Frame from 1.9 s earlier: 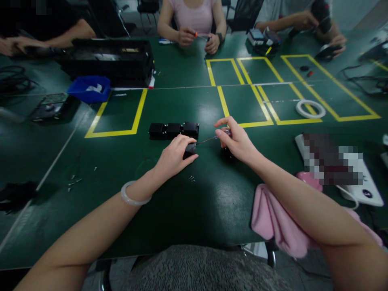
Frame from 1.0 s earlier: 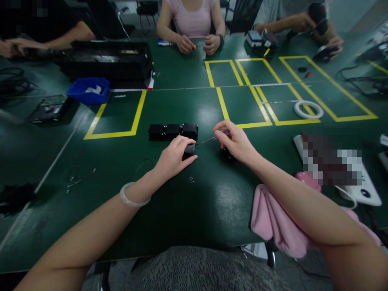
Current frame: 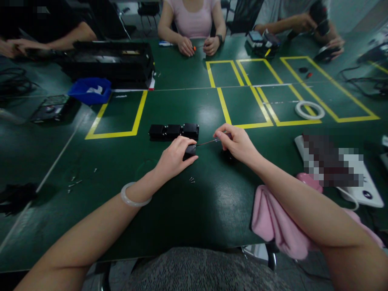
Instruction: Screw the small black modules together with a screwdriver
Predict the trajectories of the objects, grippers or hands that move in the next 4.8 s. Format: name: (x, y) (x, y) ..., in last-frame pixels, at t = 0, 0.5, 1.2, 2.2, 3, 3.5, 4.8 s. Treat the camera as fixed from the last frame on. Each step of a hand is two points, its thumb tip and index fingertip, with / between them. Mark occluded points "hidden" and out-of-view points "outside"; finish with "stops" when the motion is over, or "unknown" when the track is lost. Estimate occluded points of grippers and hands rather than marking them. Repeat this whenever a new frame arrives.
right hand: (214, 133)/(215, 137) (215, 131)/(216, 134) (216, 131)/(216, 133) (216, 130)/(216, 135) (217, 132)/(215, 131) stops

